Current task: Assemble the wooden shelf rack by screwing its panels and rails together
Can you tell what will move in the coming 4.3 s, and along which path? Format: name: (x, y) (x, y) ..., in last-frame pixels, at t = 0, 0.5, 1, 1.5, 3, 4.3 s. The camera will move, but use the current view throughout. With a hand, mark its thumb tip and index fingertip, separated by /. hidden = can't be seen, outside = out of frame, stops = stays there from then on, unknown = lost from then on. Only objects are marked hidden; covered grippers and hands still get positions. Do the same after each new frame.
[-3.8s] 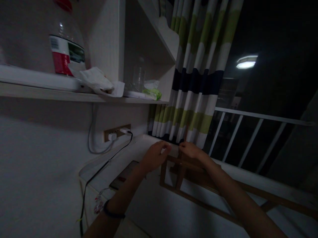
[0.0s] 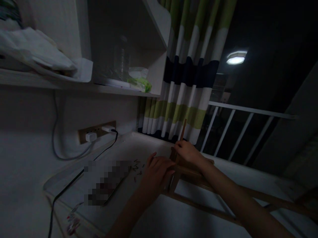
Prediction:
long wooden side frame: (236, 202) (230, 199) (232, 192) (242, 202) outside outside
wooden shelf panel: (179, 149) (180, 148) (185, 148) (185, 150) (201, 177) (198, 176)
left hand: (172, 170)/(175, 165) (171, 169)/(175, 167) (178, 170)/(180, 169) (180, 179)/(183, 177) outside (197, 229)/outside
right hand: (175, 146)/(174, 151) (177, 144)/(175, 151) (182, 143)/(181, 150) (179, 148)/(179, 154) (192, 176)/(193, 182) (190, 174)/(191, 181)

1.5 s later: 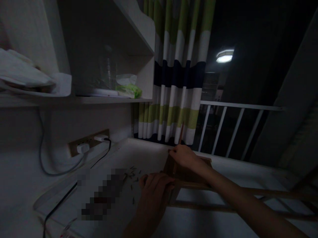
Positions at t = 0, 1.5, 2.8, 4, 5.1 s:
long wooden side frame: (234, 200) outside outside outside (218, 209)
wooden shelf panel: (178, 152) (191, 179) (189, 179) (189, 178) (180, 170)
left hand: (170, 184)/(174, 181) outside (185, 234)/outside (186, 229)/(189, 230) (188, 213)/(193, 202)
right hand: (171, 151)/(173, 157) (182, 179)/(184, 185) stops

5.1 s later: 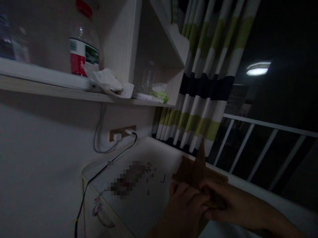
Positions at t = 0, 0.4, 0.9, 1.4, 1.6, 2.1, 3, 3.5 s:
long wooden side frame: (234, 221) (228, 215) outside outside outside outside outside outside
wooden shelf panel: (199, 172) (197, 169) (200, 187) (206, 197) (206, 195) (205, 197) (202, 193) (199, 189)
small screw: (148, 192) (148, 192) (148, 192) (158, 208) (164, 216) outside hidden hidden
left hand: (205, 209)/(210, 201) (187, 197)/(190, 191) (136, 201)/(146, 196) (148, 195)/(148, 198) (148, 199)/(149, 201) outside outside outside/(184, 233)

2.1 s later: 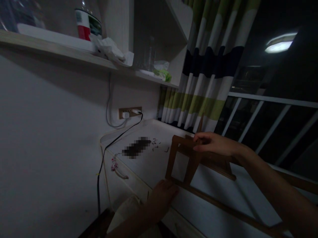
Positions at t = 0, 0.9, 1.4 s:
long wooden side frame: (238, 190) (241, 188) (234, 185)
left hand: (174, 192)/(178, 194) (180, 187)/(183, 189) (178, 191)/(181, 181)

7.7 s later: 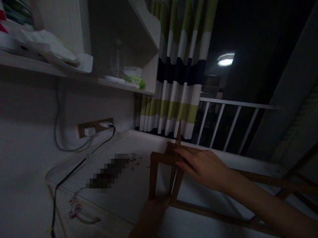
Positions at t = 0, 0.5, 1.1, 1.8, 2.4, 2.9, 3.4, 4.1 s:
long wooden side frame: (231, 195) (225, 193) (213, 194) (221, 190) (230, 192) (236, 193) (231, 192) (233, 192)
wooden shelf panel with rails: (188, 151) (188, 151) (188, 151) (188, 151) (188, 151) (188, 151) (189, 155) (192, 157)
left hand: (163, 204)/(172, 203) (163, 206)/(173, 203) (164, 206)/(172, 201) (186, 199)/(174, 179) (180, 186)/(179, 173) (179, 186)/(178, 175) (183, 184)/(168, 173) (181, 179)/(171, 173)
right hand: (178, 164)/(174, 152) (178, 164)/(175, 159) (179, 165)/(174, 154) (179, 163)/(173, 153) (180, 163)/(175, 149) (193, 176)/(189, 169) (176, 166)/(176, 158) (175, 166)/(176, 157)

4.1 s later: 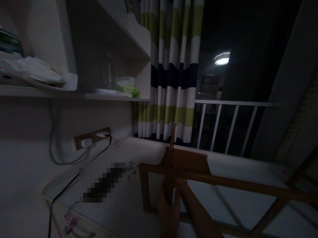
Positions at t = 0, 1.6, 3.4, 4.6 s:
long wooden side frame: (229, 202) (235, 199) (225, 196) (232, 196)
wooden shelf panel with rails: (187, 164) (205, 170) hidden (217, 180)
left hand: (175, 188)/(166, 182) (165, 191)/(164, 181) (165, 193)/(165, 182) (168, 186)/(167, 178)
right hand: (172, 173)/(174, 164) (194, 177)/(191, 171) unknown

